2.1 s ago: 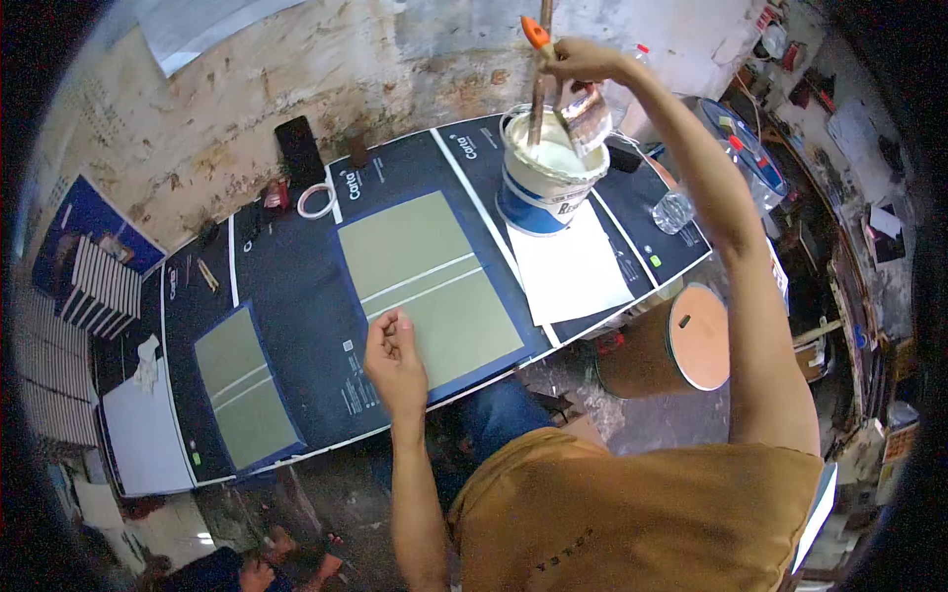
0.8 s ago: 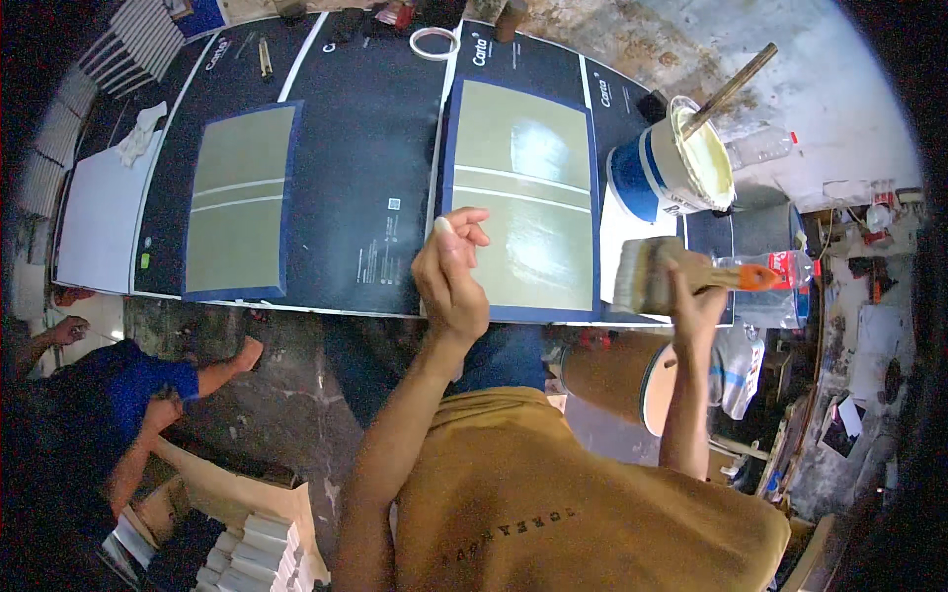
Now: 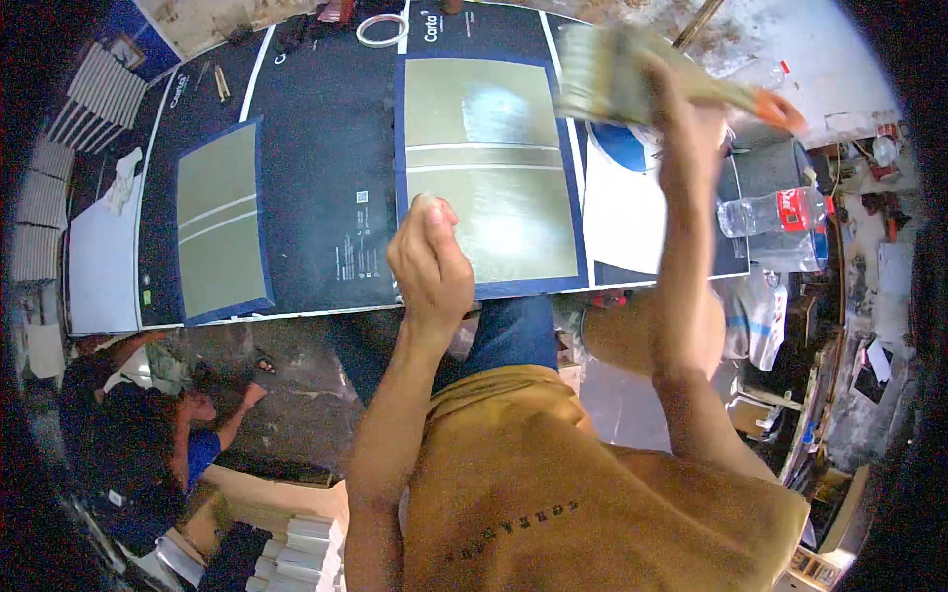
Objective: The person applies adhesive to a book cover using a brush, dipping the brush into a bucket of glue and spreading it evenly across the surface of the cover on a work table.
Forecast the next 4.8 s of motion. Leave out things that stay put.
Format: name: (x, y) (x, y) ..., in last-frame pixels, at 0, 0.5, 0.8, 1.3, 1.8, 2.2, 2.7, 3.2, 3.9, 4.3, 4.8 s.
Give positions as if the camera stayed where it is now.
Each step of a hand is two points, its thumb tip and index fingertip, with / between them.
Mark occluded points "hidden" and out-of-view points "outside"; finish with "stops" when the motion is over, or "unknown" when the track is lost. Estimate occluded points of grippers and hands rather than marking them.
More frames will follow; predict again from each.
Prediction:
wide brush with orange-tipped handle: (659, 86) (705, 141) (620, 169) (605, 235) (615, 254) (626, 105) (649, 94) (647, 93) (520, 30) (428, 48) outside
left hand: (434, 202)/(455, 214) (418, 209)/(446, 226) (408, 205)/(438, 224) (420, 221)/(446, 224) (421, 216)/(445, 224) (430, 205)/(442, 221) (432, 206)/(444, 225) (426, 205)/(441, 224) (410, 221)/(444, 240) (409, 224)/(440, 243) (419, 207)/(453, 235)
right hand: (652, 62)/(650, 61) (705, 123)/(703, 117) (604, 161)/(606, 152) (580, 233)/(589, 223) (607, 249)/(621, 238) (616, 84)/(618, 76) (634, 76)/(640, 71) (632, 83)/(634, 76) (513, 38)/(513, 27) (427, 59)/(419, 48) (470, 18)/(469, 12)

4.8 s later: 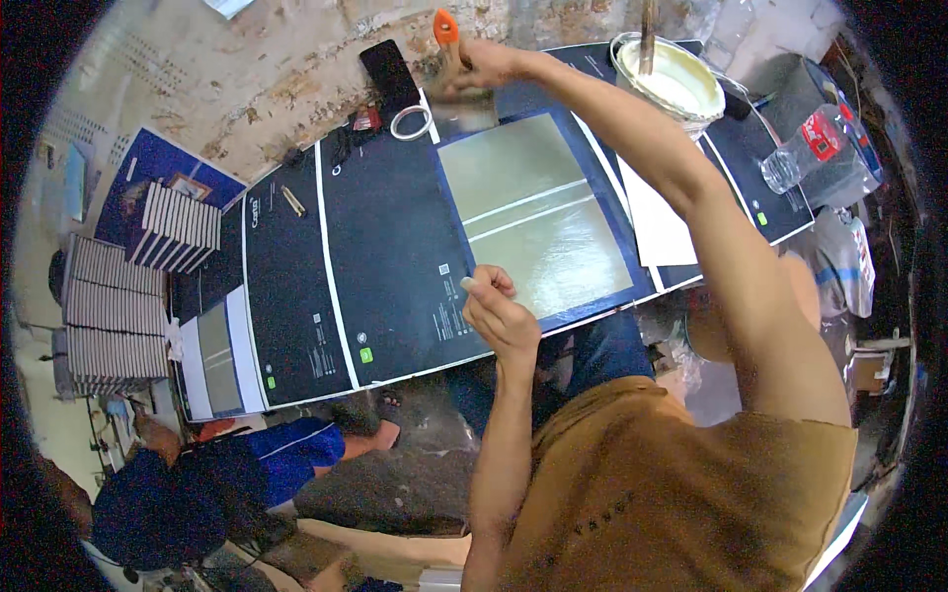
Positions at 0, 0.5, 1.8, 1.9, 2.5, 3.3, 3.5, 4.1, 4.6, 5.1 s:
wide brush with orange-tipped handle: (452, 71) (498, 80) (572, 149) (574, 133) (614, 120) (625, 265) (697, 319) (447, 310) (489, 371) (502, 312)
left hand: (469, 277)/(508, 288) (460, 287)/(497, 295) (460, 285)/(497, 289) (463, 281)/(500, 287) (468, 276)/(499, 284) (465, 272)/(495, 284) (425, 279)/(484, 280) (460, 101)/(454, 123) (475, 103)/(449, 116) (469, 107)/(443, 126)
right hand: (454, 106)/(452, 98) (489, 87)/(495, 70) (582, 171)/(574, 163) (578, 147)/(571, 137) (627, 133)/(617, 128) (641, 282)/(617, 276) (707, 314)/(682, 303) (461, 297)/(441, 293) (501, 361)/(470, 360) (509, 300)/(474, 287)

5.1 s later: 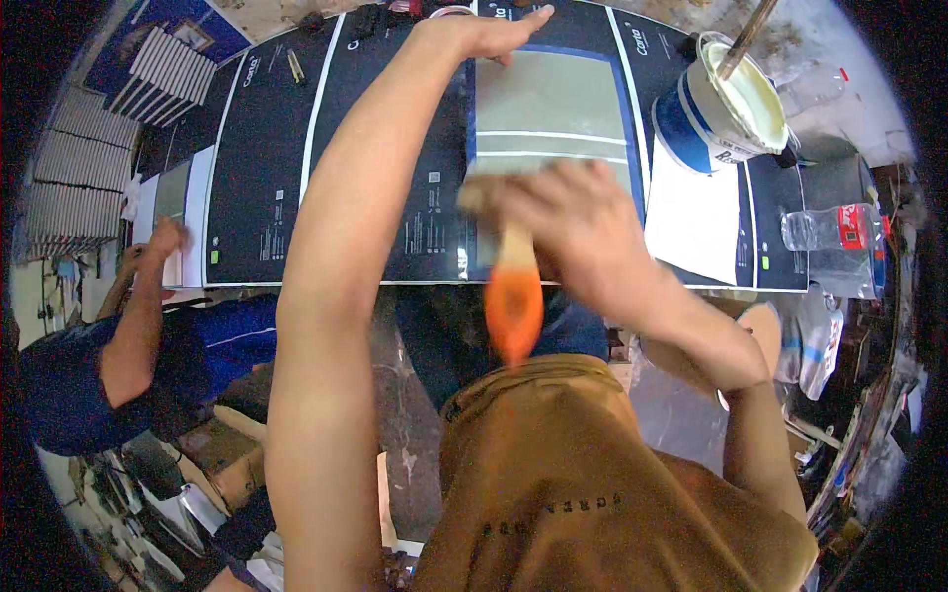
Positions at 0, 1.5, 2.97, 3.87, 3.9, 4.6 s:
wide brush with orange-tipped handle: (512, 240) (520, 358) (588, 221) (814, 217) (801, 200) (770, 152)
left hand: (552, 19)/(507, 29) (564, 17)/(515, 35) (560, 20)/(505, 31) (517, 64)/(487, 57) (508, 81)/(489, 62) (521, 245)/(486, 204)
right hand: (524, 229)/(491, 198) (537, 356)/(493, 337) (611, 243)/(579, 210) (816, 229)/(815, 198) (818, 201)/(814, 172) (777, 134)/(780, 120)

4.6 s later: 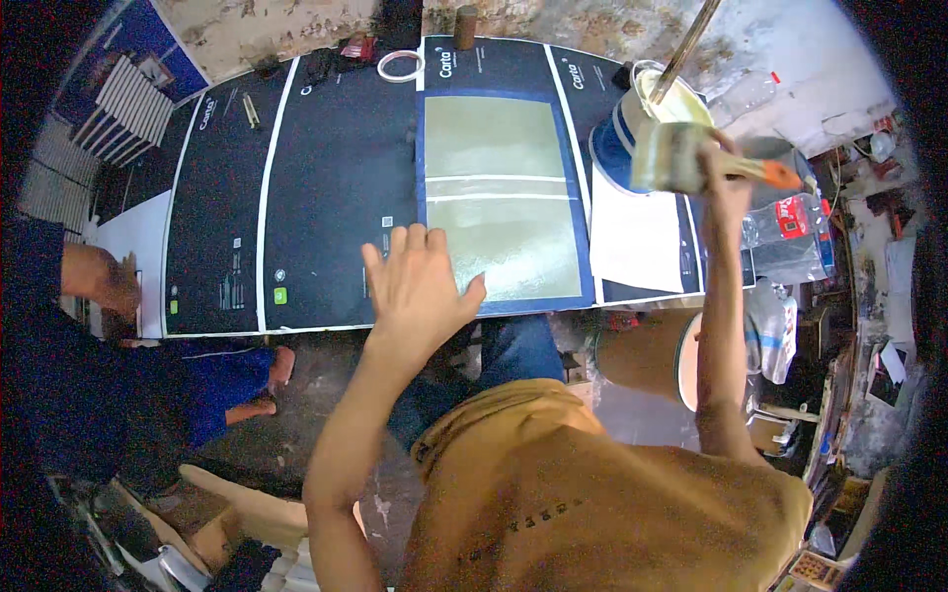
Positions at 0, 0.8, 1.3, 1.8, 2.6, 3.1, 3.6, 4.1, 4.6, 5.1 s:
wide brush with orange-tipped handle: (699, 163) (487, 90) (427, 44) (562, 112) (496, 119) (582, 103) (458, 73) (454, 131) (717, 253) (619, 143)
blue-edged book cover with grey-green boards: (498, 192) (503, 194) (501, 192) (502, 197) (502, 198) (497, 195) (504, 199) (509, 198) (511, 195) (459, 202)
left hand: (473, 280)/(437, 245) (546, 307)/(512, 278) (533, 305)/(501, 274) (494, 293)/(453, 247) (497, 287)/(456, 249) (501, 291)/(453, 250) (498, 292)/(452, 252) (494, 293)/(451, 249) (470, 243)/(438, 223) (395, 179)/(376, 179)
right hand: (705, 145)/(706, 132) (488, 98)/(478, 86) (417, 67)/(406, 58) (570, 131)/(558, 117) (505, 137)/(480, 126) (581, 131)/(565, 121) (460, 82)/(444, 77) (456, 164)/(449, 151) (718, 236)/(713, 231) (608, 137)/(624, 104)

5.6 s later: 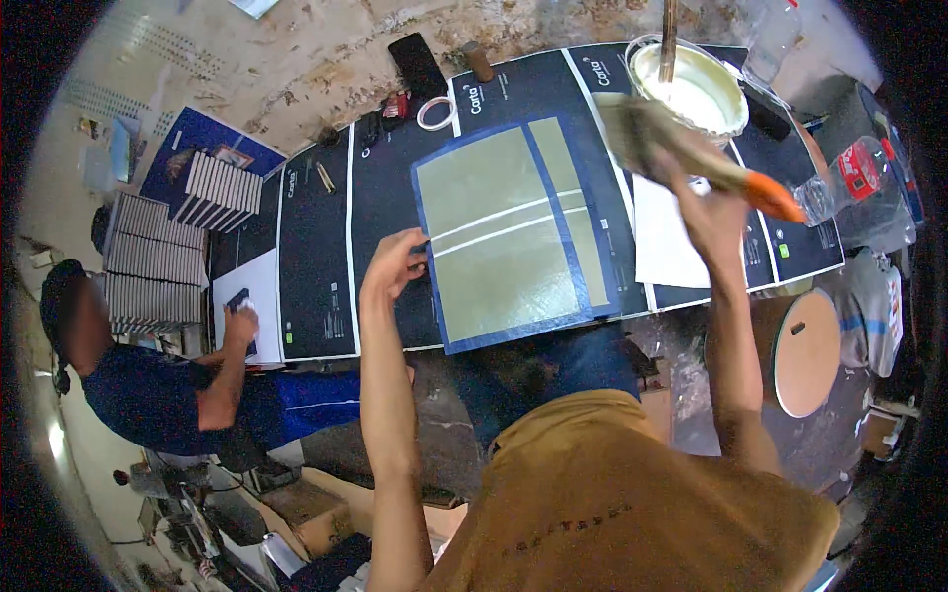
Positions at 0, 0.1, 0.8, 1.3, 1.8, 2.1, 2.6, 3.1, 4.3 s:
wide brush with orange-tipped handle: (681, 151) (572, 170) (552, 276) (713, 293) (534, 54) (429, 136) (403, 97) (633, 177) (651, 110)
left hand: (421, 230)/(427, 229) (425, 230)/(430, 230) (432, 230)/(438, 232) (442, 234)/(441, 233) (555, 311)/(533, 300) (556, 313)/(532, 304) (543, 303)/(525, 291) (517, 281)/(493, 277) (594, 288)/(570, 267)
right hand: (660, 162)/(669, 126) (563, 185)/(543, 162) (555, 289)/(515, 283) (692, 316)/(666, 301) (521, 76)/(519, 62) (422, 158)/(420, 150) (420, 114)/(410, 108) (641, 214)/(636, 191) (662, 115)/(658, 101)

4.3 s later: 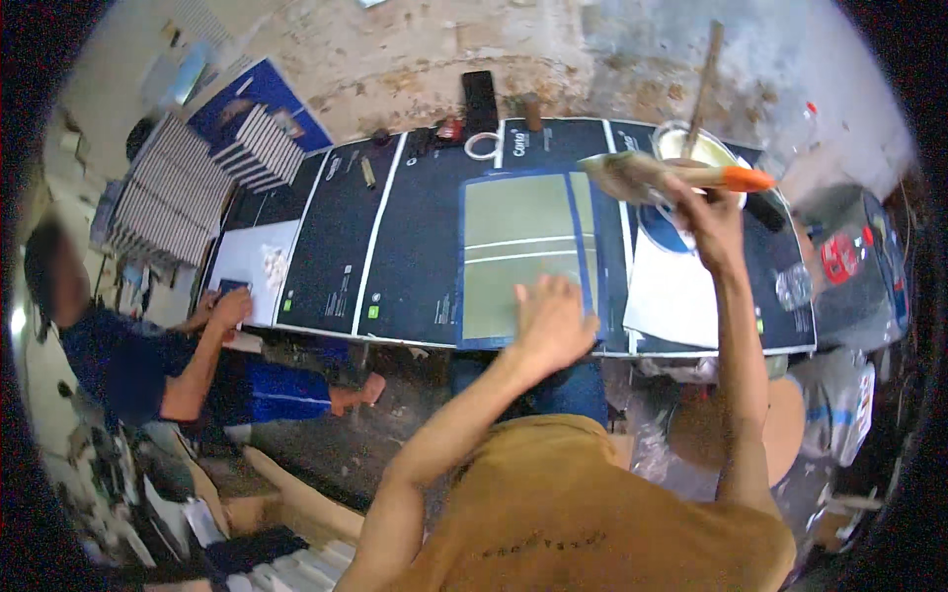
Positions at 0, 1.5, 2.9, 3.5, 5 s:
wide brush with orange-tipped handle: (664, 178) (640, 232) (672, 267) stops
blue-edged book cover with grey-green boards: (521, 252) (530, 256) (348, 263) stops
glass of dark coffee: (381, 136) (381, 136) (381, 136) (381, 136) (304, 278)
left hand: (588, 316)/(571, 295) (475, 241)/(478, 251) (536, 273)/(526, 247) (568, 305)/(561, 282) (552, 291)/(537, 268)
right hand: (671, 182)/(671, 172) (639, 220)/(640, 219) (518, 170)/(525, 147) (395, 148)/(409, 114) (372, 320)/(304, 227)

